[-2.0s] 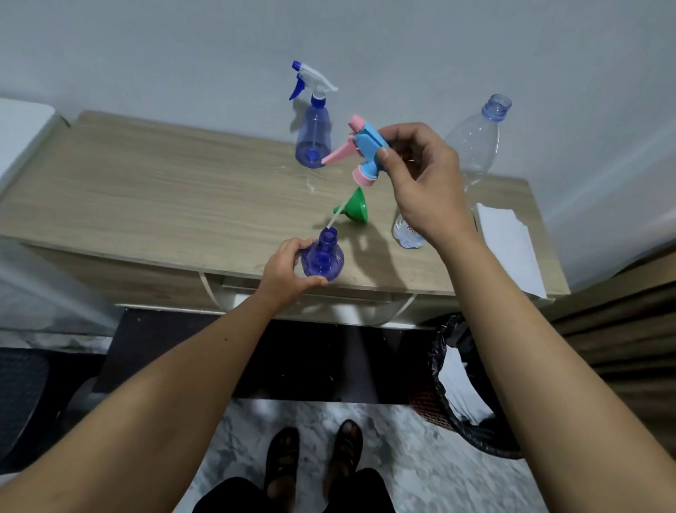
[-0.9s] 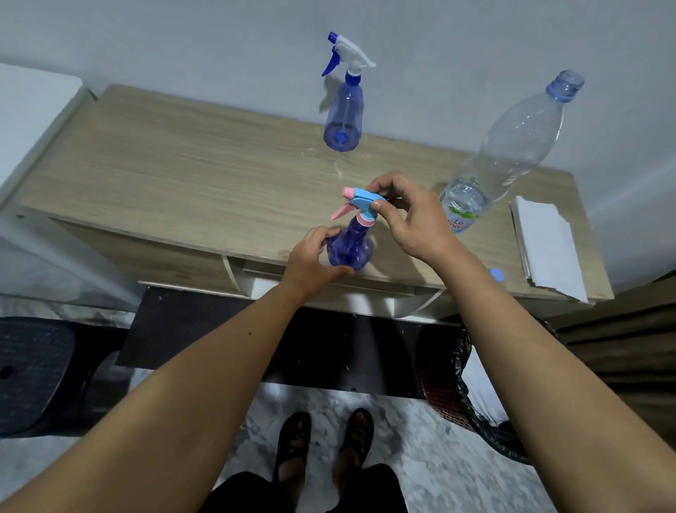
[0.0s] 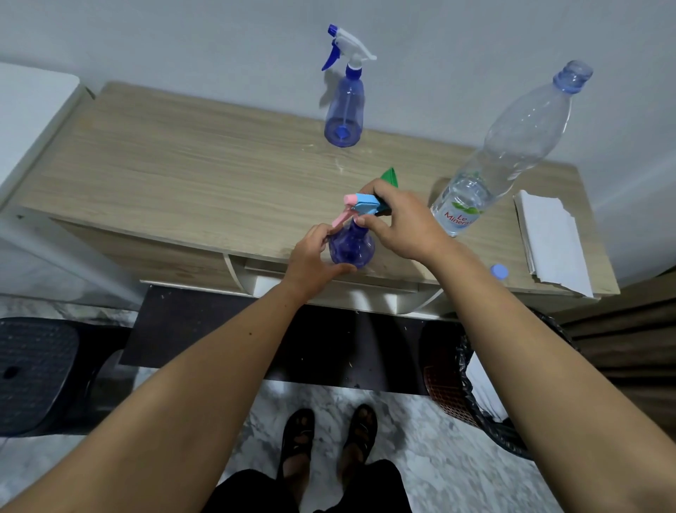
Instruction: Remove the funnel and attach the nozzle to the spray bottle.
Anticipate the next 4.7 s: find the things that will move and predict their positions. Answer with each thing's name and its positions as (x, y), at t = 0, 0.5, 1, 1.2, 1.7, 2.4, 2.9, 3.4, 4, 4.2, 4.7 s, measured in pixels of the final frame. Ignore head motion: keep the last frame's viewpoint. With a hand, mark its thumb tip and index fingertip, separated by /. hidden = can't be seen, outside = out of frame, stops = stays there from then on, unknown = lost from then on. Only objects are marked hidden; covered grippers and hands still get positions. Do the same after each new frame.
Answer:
right hand: (359, 221)/(363, 206) (358, 223)/(365, 209) (356, 233)/(369, 212) (356, 235)/(371, 214) (354, 232)/(374, 217) (355, 230)/(377, 217) (361, 230)/(373, 218) (356, 229)/(371, 219) (361, 227)/(361, 215) (360, 226)/(362, 216) (364, 226)/(370, 218)

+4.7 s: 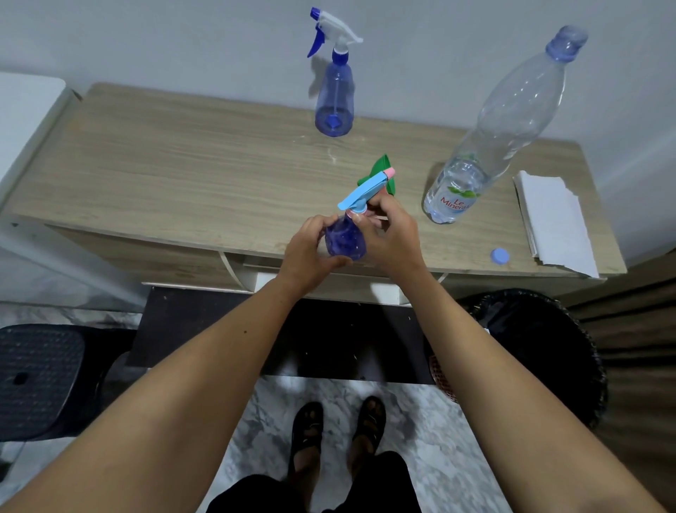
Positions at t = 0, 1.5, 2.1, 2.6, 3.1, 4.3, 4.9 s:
light blue and pink spray nozzle: (363, 191) (331, 190) (294, 203) (293, 203) (298, 205) (325, 176) (294, 92)
round purple spray bottle: (345, 238) (344, 268) (323, 276) (321, 275) (325, 276) (328, 236) (297, 154)
left hand: (349, 264)/(335, 224) (253, 210)/(226, 183) (251, 212)/(225, 184) (252, 211)/(225, 185) (252, 211)/(226, 185) (325, 256)/(312, 212) (306, 170)/(279, 139)
right hand: (357, 216)/(363, 207) (330, 205)/(330, 204) (296, 215)/(299, 225) (291, 210)/(295, 222) (298, 215)/(300, 223) (321, 210)/(327, 187) (296, 121)/(303, 109)

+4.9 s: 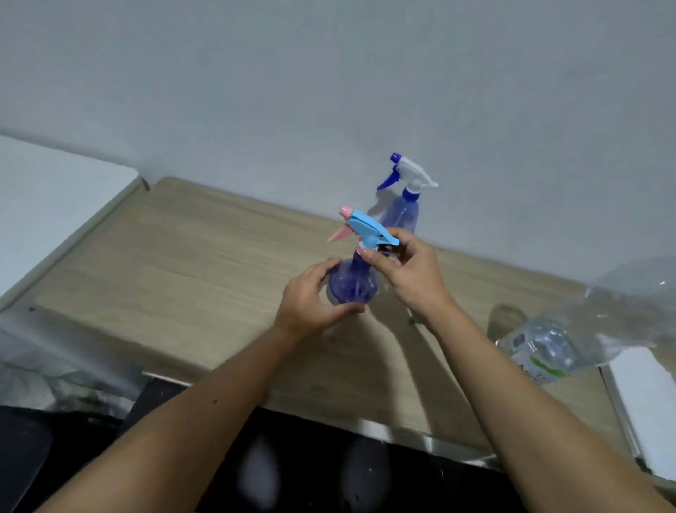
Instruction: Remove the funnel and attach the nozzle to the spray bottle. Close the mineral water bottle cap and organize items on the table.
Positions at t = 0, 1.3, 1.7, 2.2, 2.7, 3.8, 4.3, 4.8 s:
light blue and pink spray nozzle: (368, 228) (339, 180) stops
round purple spray bottle: (353, 280) (334, 227) stops
clear mineral water bottle: (597, 326) (597, 326) (597, 326) (597, 326) (597, 326) (633, 332) (617, 326) (608, 324)
small blue bottle cap: (589, 444) (589, 444) (589, 444) (589, 444) (592, 447) outside outside outside
left hand: (363, 305)/(336, 261) (351, 247)/(321, 210) (346, 263)/(307, 226) (396, 314)/(379, 280) (586, 335)/(538, 263) (661, 371)/(593, 304) (633, 362)/(585, 301) (623, 361)/(581, 300)
right hand: (363, 255)/(371, 241) (340, 195)/(346, 187) (359, 246)/(365, 234) (462, 391)/(470, 376) (576, 448)/(596, 439) outside outside outside

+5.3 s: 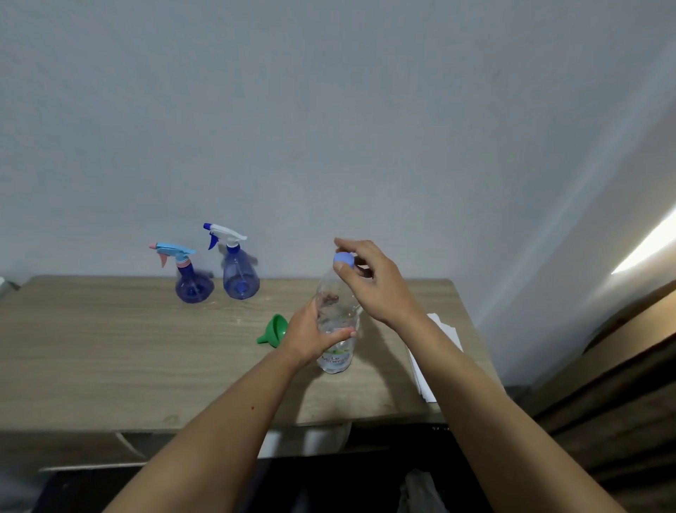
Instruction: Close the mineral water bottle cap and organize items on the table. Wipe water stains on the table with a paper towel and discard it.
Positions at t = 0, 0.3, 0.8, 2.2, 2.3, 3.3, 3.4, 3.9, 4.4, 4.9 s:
green funnel: (275, 331) (275, 331) (275, 331) (278, 331) (278, 327) (290, 289) stops
clear mineral water bottle: (337, 312) (335, 316) (336, 315) (346, 306) (345, 302) (332, 240) (332, 238) (333, 237) (328, 241) (328, 241)
small blue bottle cap: (343, 259) (344, 267) (341, 263) (353, 256) (350, 252) (330, 193) stops
left hand: (356, 333)/(337, 300) (358, 333)/(337, 299) (353, 333)/(337, 299) (285, 354)/(275, 319) (285, 349)/(276, 315) (288, 303)/(284, 282) (289, 302)/(284, 282) (289, 299)/(284, 275) (294, 317)/(282, 291) (388, 335)/(390, 330)
right hand: (338, 266)/(337, 244) (326, 273)/(345, 266) (331, 268)/(338, 261) (313, 331)/(351, 304) (313, 327)/(348, 302) (309, 257)/(337, 243) (309, 256)/(336, 241) (311, 260)/(339, 241) (322, 282)/(355, 266) (418, 358)/(428, 357)

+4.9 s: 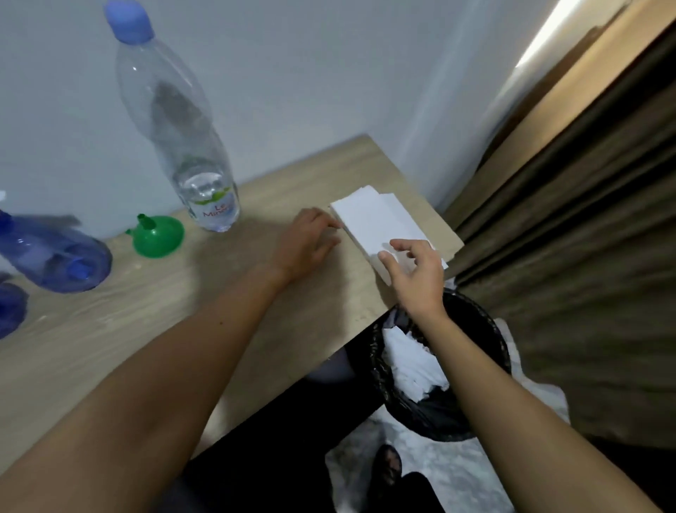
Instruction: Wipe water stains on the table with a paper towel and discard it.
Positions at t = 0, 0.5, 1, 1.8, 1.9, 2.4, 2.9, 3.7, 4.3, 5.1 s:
white paper towel: (382, 224) (382, 224) (403, 242) (415, 243) (415, 241) (413, 236) (315, 298) (188, 453) (194, 449) (24, 502)
left hand: (336, 241)/(333, 233) (382, 247)/(387, 238) (395, 243)/(401, 234) (381, 223)/(384, 223) (378, 216)/(379, 215) (364, 198)/(365, 197) (242, 284)/(243, 280) (116, 467)/(113, 470) (186, 449)/(166, 416) outside
right hand: (381, 254)/(390, 247) (413, 272)/(414, 271) (424, 260)/(423, 261) (445, 248)/(442, 250) (449, 247)/(446, 248) (466, 243)/(463, 244) (370, 258)/(366, 258) (238, 367)/(234, 365) (227, 417)/(207, 388) (69, 491)/(53, 439)

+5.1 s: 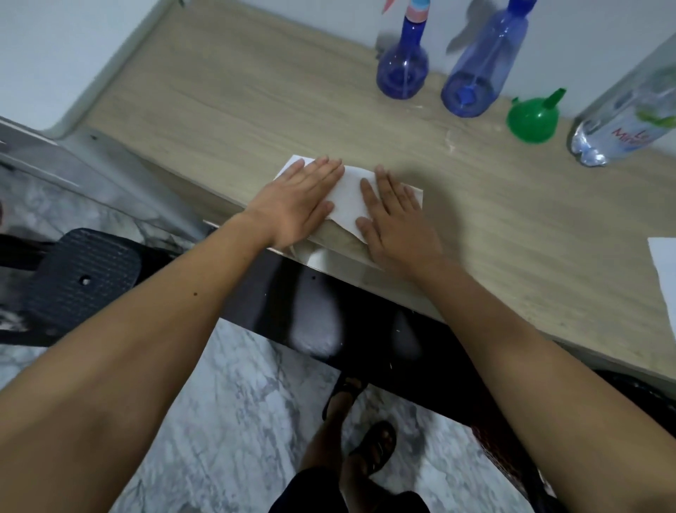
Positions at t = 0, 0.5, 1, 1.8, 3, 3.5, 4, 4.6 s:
white paper towel: (351, 196) (368, 156) (428, 153) (554, 219) (575, 370) outside outside outside
left hand: (329, 202)/(336, 166) (356, 169)/(356, 129) (418, 163)/(416, 123) (548, 229)/(542, 186) (537, 365)/(567, 358) outside/(663, 505) outside (637, 506)/(632, 495)
right hand: (360, 218)/(367, 182) (380, 175)/(385, 139) (444, 170)/(447, 133) (568, 242)/(577, 204) (616, 397)/(603, 377) outside outside outside

